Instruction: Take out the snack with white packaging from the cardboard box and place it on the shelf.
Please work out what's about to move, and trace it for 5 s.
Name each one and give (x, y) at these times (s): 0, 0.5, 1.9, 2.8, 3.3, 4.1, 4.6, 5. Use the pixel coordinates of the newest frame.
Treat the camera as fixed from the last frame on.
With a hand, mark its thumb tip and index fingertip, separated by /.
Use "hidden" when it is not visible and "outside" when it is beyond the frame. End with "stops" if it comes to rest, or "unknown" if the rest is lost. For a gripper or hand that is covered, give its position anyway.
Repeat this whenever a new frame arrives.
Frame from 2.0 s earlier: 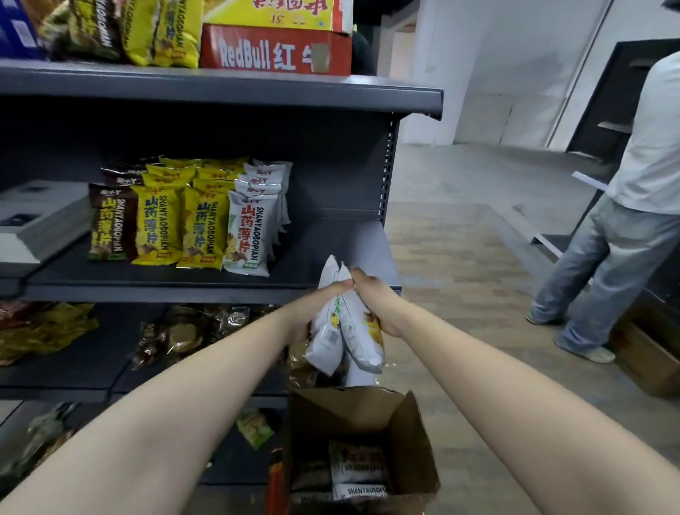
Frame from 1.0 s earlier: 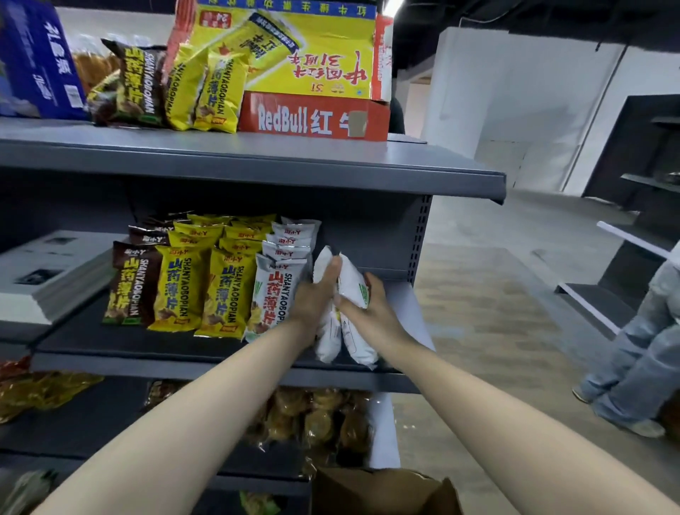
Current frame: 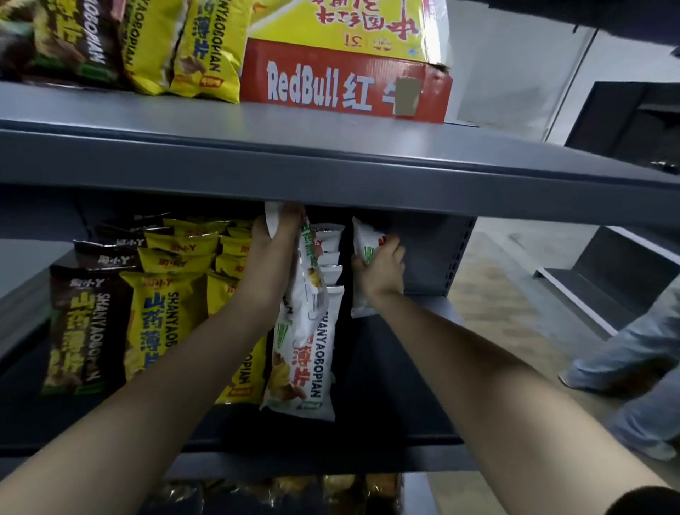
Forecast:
white yam chip bag: (367, 268) (357, 258) hidden (365, 237) stops
white yam chip bag: (304, 276) (300, 282) (391, 288) (364, 276) (366, 280) (359, 282) stops
left hand: (302, 194)/(290, 196) (296, 194)/(282, 190) (426, 242)/(380, 197) (368, 318)/(345, 284) (374, 317)/(342, 285) (397, 340)/(376, 306) (394, 358)/(385, 335) (424, 441)/(434, 415)
right hand: (356, 256)/(389, 240) (338, 257)/(382, 235) (411, 260)/(388, 283) (363, 295)/(370, 282) (359, 302)/(368, 285) (379, 254)/(384, 254) (405, 295)/(404, 293) (446, 374)/(436, 369)

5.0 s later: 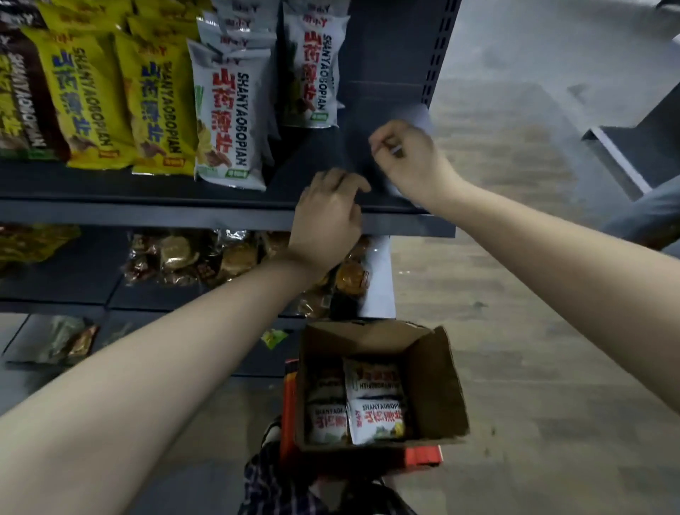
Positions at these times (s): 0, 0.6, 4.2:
white yam chip bag: (374, 401) (374, 401) (407, 377)
white yam chip bag: (327, 407) (327, 407) (364, 379)
left hand: (342, 203)/(359, 186) (365, 340)/(366, 339) (372, 365)/(358, 357)
right hand: (379, 149)/(371, 148) (383, 306)/(379, 306) (409, 368)/(400, 376)

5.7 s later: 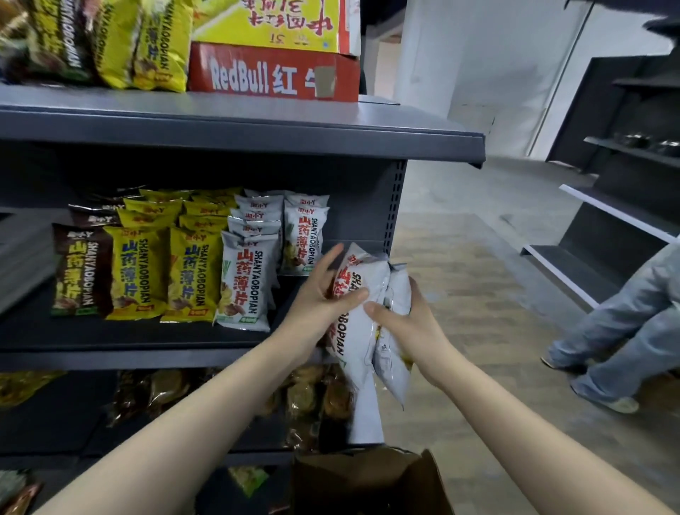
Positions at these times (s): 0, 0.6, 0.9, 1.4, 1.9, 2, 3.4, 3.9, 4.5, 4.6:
white yam chip bag: (394, 334) (359, 307) (351, 299) (332, 262) (302, 252) (300, 253) (305, 243) (305, 232) (304, 218) (304, 218)
white yam chip bag: (356, 313) (323, 300) (310, 294) (240, 247) (220, 233) (216, 235) (238, 260) (302, 255) (305, 259) (306, 259)
left hand: (372, 293)/(351, 244) (338, 324)/(312, 242) (323, 318)/(288, 237) (260, 266)/(218, 211) (237, 249)/(194, 197) (232, 249)/(189, 199) (257, 277)/(204, 217) (318, 276)/(275, 214) (315, 278)/(280, 233) (319, 281)/(278, 234)
right hand: (362, 302)/(384, 271) (343, 242)/(321, 255) (332, 231)/(305, 249) (319, 221)/(343, 223) (285, 218)/(323, 215) (282, 220)/(321, 213) (287, 283)/(286, 252) (314, 242)/(298, 250) (301, 265)/(306, 264) (302, 267)/(317, 262)

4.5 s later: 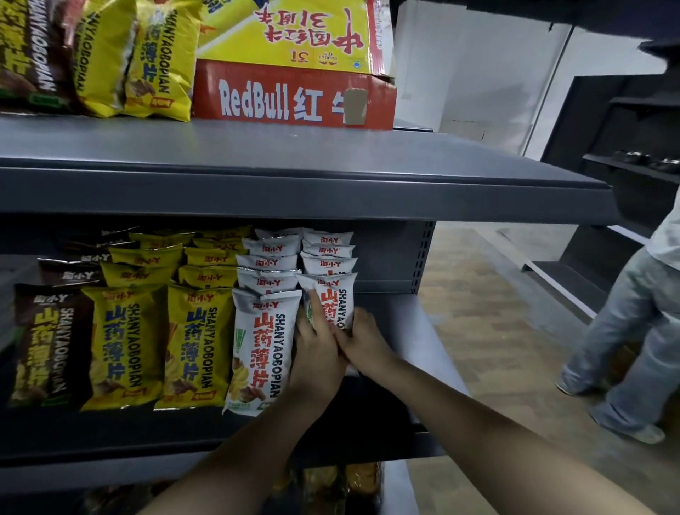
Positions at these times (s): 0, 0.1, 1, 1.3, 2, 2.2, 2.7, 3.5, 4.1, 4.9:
left hand: (345, 339)/(304, 287) (350, 342)/(301, 289) (357, 352)/(296, 301) (348, 371)/(327, 320) (260, 412)/(271, 336) (269, 403)/(277, 324) (271, 390)/(281, 320) (339, 448)/(355, 436) outside outside
right hand: (328, 323)/(335, 322) (328, 325)/(343, 315) (336, 275)/(342, 274) (357, 264)/(354, 268) (325, 358)/(319, 284) (326, 365)/(320, 284) (325, 360)/(318, 290) (380, 413)/(375, 390) outside outside

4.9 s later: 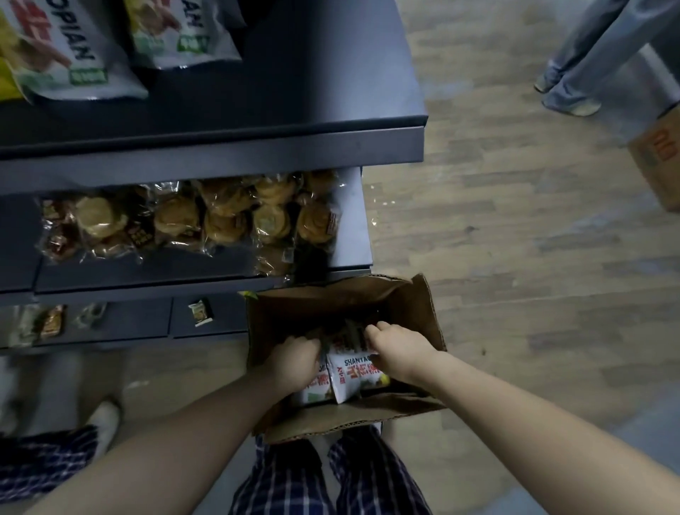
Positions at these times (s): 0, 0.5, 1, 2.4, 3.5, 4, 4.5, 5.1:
white yam chip bag: (311, 380) (302, 365) (301, 371) (342, 354) (194, 314) hidden outside outside
white yam chip bag: (354, 366) (349, 363) (344, 368) (389, 354) hidden hidden outside outside
left hand: (313, 355)/(314, 354) (323, 374)/(318, 366) (327, 388)/(317, 353) (365, 330)/(366, 303) (312, 212)/(281, 70) unknown
right hand: (377, 350)/(372, 334) (361, 377)/(360, 343) (357, 395)/(348, 352) (374, 288)/(347, 316) unknown

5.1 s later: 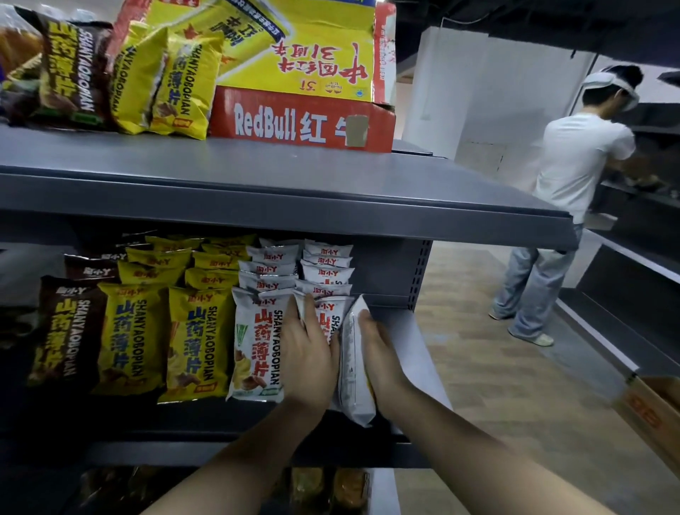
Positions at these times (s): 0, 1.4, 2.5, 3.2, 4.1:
white yam chip bag: (356, 361) (393, 365) (397, 353) (382, 296) (370, 285)
left hand: (333, 331)/(306, 297) (336, 371)/(329, 326) (420, 413)/(380, 323) (344, 367)/(351, 326) (332, 343)/(332, 314)
right hand: (360, 311)/(347, 316) (405, 316)/(385, 321) (380, 326)/(403, 299) (362, 300)/(392, 277) (358, 328)/(387, 266)

